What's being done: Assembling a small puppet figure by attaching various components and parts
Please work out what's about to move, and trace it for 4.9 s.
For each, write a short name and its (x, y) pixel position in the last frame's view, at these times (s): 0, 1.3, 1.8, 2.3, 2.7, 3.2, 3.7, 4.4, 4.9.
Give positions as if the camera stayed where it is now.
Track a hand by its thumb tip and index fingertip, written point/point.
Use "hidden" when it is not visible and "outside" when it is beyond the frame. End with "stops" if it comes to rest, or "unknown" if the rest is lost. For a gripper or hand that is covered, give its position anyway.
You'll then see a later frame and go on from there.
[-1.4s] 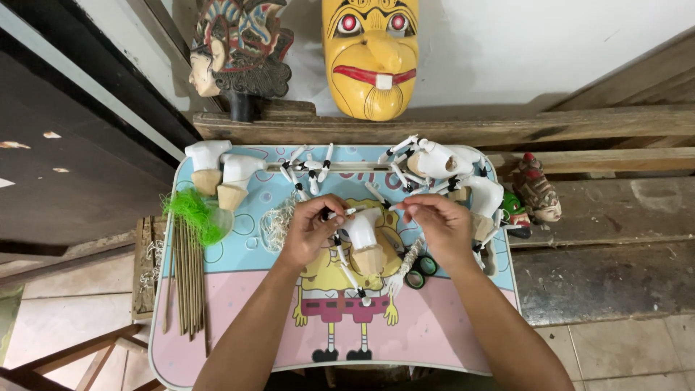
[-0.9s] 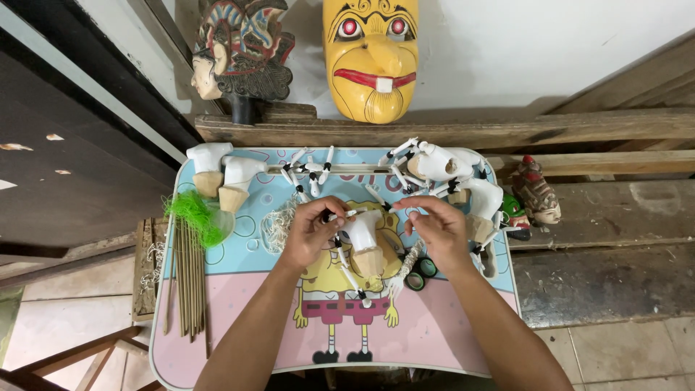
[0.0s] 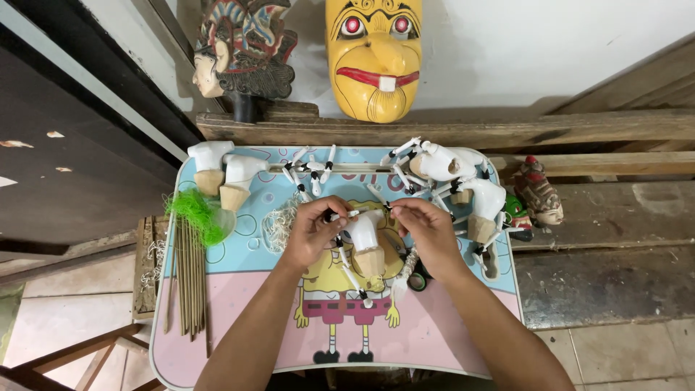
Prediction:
white plastic fork wound with string: (406, 269) (407, 276) (410, 279) (411, 280) (410, 278) (410, 276) (409, 271) (393, 247) (391, 249)
right hand: (397, 212)/(392, 205) (383, 221)/(375, 214) (381, 235)/(372, 222) (375, 234)/(374, 224) (386, 226)/(393, 216) (387, 224)/(390, 217) (422, 207)/(419, 203) (409, 219)/(406, 213) (394, 235)/(386, 213)

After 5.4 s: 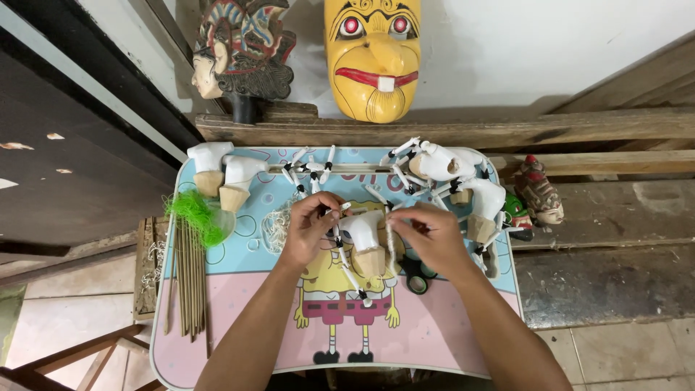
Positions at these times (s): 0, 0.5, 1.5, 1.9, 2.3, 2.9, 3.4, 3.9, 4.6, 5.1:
white jointed puppet arm with black bands: (335, 210) (335, 211) (327, 200) (340, 210) (364, 230) (365, 228) (370, 234) (365, 226) (358, 214) (352, 213)
white plastic fork wound with string: (391, 248) (401, 246) (410, 244) (419, 241) hidden hidden hidden (403, 235) (394, 244) (391, 260)
left hand: (338, 212)/(339, 216) (340, 213)/(339, 216) (325, 204)/(326, 207) (334, 204)/(341, 208) (356, 219)/(358, 218) (351, 212)/(356, 213) (329, 197)/(332, 198) (345, 211)/(347, 214) (374, 242)/(356, 247) (373, 246)/(352, 254)
right hand: (387, 223)/(384, 217) (399, 221)/(397, 216) (411, 214)/(407, 227) (428, 207)/(420, 212) (378, 248)/(378, 218) (378, 230)/(380, 224) (382, 233)/(384, 223) (386, 234)/(392, 225) (377, 246)/(382, 233) (372, 252)/(383, 249)

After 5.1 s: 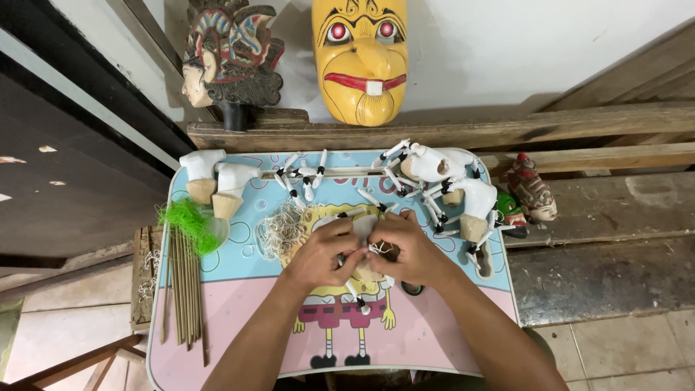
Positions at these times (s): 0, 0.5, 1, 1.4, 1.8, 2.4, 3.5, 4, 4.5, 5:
white jointed puppet arm with black bands: (343, 216) (346, 216) (342, 216) (343, 217) (342, 217) (342, 217) (335, 219) (338, 219) (331, 220) (331, 229)
white plastic fork wound with string: (383, 262) (389, 269) (396, 267) (400, 262) (404, 258) (407, 256) (395, 244) (407, 239) (396, 235) hidden
left hand: (365, 249)/(345, 257) (367, 251)/(341, 263) (353, 247)/(333, 263) (347, 240)/(329, 257) (344, 238)/(324, 257) (341, 235)/(320, 254) (334, 213)/(339, 215) (340, 211)/(343, 209) (343, 215)/(345, 216) (353, 224)/(356, 222)
right hand: (365, 255)/(376, 252) (367, 255)/(377, 257) (375, 248)/(382, 250) (382, 241)/(391, 241) (389, 235)/(397, 236) (392, 229)/(399, 232) (389, 224)/(390, 223) (398, 216)/(401, 219) (403, 220)/(397, 214) (362, 238)/(356, 217)

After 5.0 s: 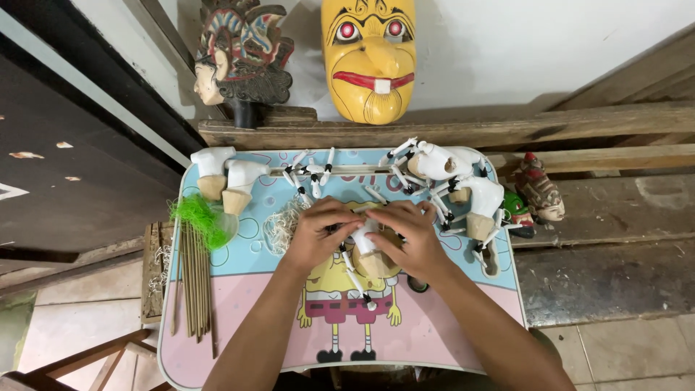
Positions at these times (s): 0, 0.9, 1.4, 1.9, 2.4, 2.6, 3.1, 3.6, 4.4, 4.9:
white jointed puppet arm with black bands: (339, 225) (337, 223) (337, 224) (347, 211) (349, 211) (349, 207) (340, 201) (357, 221) stops
white plastic fork wound with string: hidden hidden hidden (404, 218) (402, 218) (400, 216) (399, 216) (417, 225) hidden hidden
left hand: (360, 220)/(363, 218) (362, 220)/(362, 220) (363, 219)/(365, 214) (358, 211)/(356, 202) (358, 212)/(357, 202) (356, 210)/(356, 200) (350, 208)/(348, 191) (369, 224)/(368, 212) stops
right hand: (369, 234)/(364, 213) (380, 224)/(378, 203) (384, 218)/(382, 217) (417, 198)/(416, 195) (413, 197)/(412, 194) (410, 199)/(409, 198) (402, 202)/(400, 200) (396, 209)/(395, 208) (386, 215)/(386, 215) (385, 215)/(384, 215)

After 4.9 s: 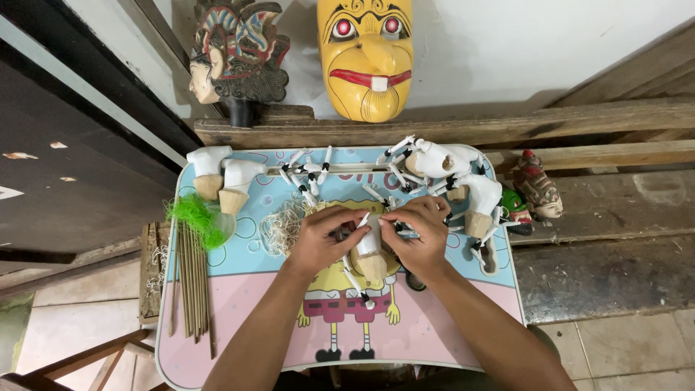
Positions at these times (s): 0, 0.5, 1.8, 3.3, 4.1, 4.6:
left hand: (367, 225)/(368, 213) (366, 225)/(369, 212) (344, 217)/(366, 207) (371, 226)/(375, 218) stops

